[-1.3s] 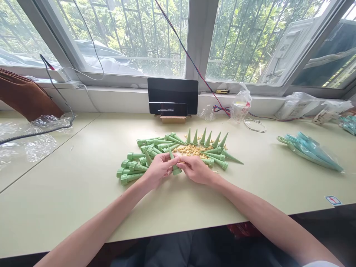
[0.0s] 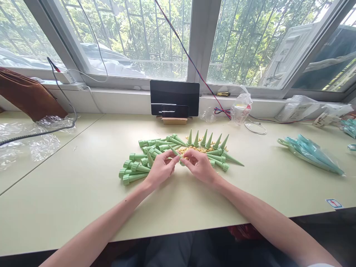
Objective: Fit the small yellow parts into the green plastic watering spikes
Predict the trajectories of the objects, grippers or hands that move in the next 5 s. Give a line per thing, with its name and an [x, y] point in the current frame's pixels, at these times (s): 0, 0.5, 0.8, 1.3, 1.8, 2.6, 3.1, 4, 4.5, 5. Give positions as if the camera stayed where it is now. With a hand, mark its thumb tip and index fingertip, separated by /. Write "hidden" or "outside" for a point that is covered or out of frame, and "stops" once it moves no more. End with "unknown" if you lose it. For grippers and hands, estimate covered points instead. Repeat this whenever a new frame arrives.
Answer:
green plastic watering spike: [178, 156] [178, 155] [177, 155] [176, 167] [176, 168] [178, 173] stops
small yellow plug: hidden hidden hidden [190, 148] [190, 148] [181, 157] stops
left hand: [182, 157]/[180, 161] [182, 158]/[179, 163] [181, 156]/[179, 162] [181, 161]/[171, 172] [179, 159]/[173, 171] [180, 160]/[181, 161] [180, 161]/[182, 162] [181, 162]/[183, 163] stops
right hand: [182, 160]/[183, 161] [180, 165]/[182, 163] [179, 164]/[181, 161] [191, 148]/[192, 154] [191, 150]/[191, 154] [187, 162]/[178, 162] [186, 163]/[180, 163] [184, 158]/[184, 159] [184, 158]/[181, 158] [183, 159]/[183, 161]

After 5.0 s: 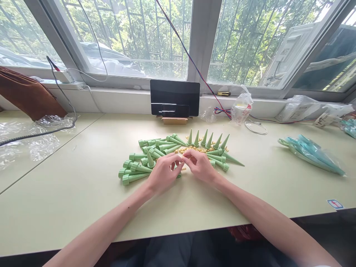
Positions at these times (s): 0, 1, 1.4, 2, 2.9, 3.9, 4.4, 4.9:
green plastic watering spike: [178, 172] [178, 172] [178, 172] [178, 172] [179, 169] [176, 162] stops
small yellow valve tube: [184, 169] [184, 169] [184, 169] [184, 169] [185, 173] [183, 163] stops
left hand: [182, 163]/[185, 164] [181, 161]/[184, 162] [181, 160]/[183, 162] [178, 160]/[179, 164] [186, 166]/[179, 174] [183, 166]/[185, 160] stops

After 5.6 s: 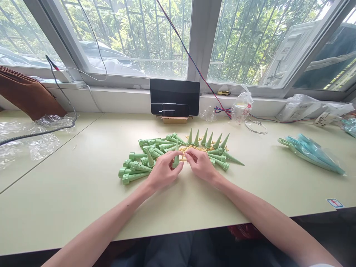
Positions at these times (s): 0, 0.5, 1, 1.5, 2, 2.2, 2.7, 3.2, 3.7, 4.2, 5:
left hand: [182, 162]/[185, 157] [181, 161]/[182, 156] [182, 162]/[184, 156] [181, 160]/[183, 155] [182, 160]/[183, 155] [181, 160]/[183, 155] [182, 159]/[177, 142] [182, 156]/[181, 153] [182, 157]/[180, 153] [183, 156]/[183, 156] [182, 157]/[182, 158]

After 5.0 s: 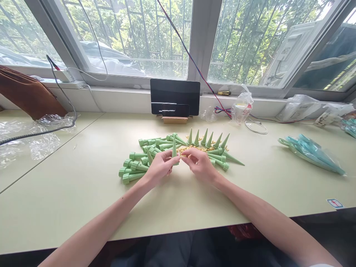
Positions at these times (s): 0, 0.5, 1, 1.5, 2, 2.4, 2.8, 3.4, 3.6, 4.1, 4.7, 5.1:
right hand: [182, 158]/[180, 157] [183, 156]/[183, 162] [184, 155]/[184, 160] [183, 157]/[183, 158] [183, 156]/[183, 159] [183, 157]/[183, 157] [183, 156]/[184, 159] [185, 154]/[190, 164] [186, 153]/[190, 165] [184, 155]/[186, 163] [184, 157]/[185, 165] [183, 158]/[183, 163]

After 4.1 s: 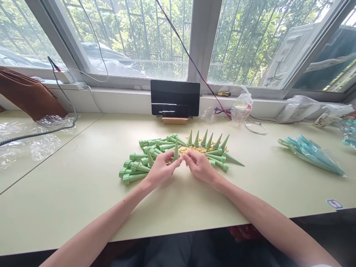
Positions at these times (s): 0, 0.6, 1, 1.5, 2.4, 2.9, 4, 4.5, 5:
right hand: [184, 156]/[186, 164] [184, 158]/[185, 165] [183, 159]/[183, 164] [184, 156]/[187, 169] [182, 159]/[184, 169] [183, 158]/[190, 172] [181, 160]/[191, 169] [183, 159]/[185, 170] [182, 159]/[183, 165]

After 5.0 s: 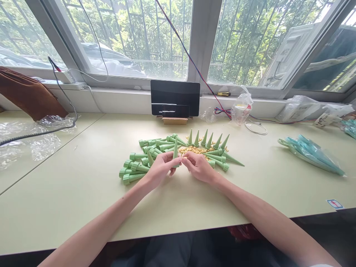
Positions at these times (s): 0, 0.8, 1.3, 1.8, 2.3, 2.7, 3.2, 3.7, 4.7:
right hand: [182, 159]/[183, 165] [183, 157]/[190, 171] [182, 160]/[184, 169] [183, 157]/[191, 172] [182, 159]/[186, 170] [182, 158]/[187, 172] [183, 159]/[186, 170] [183, 158]/[192, 171] [182, 158]/[188, 172]

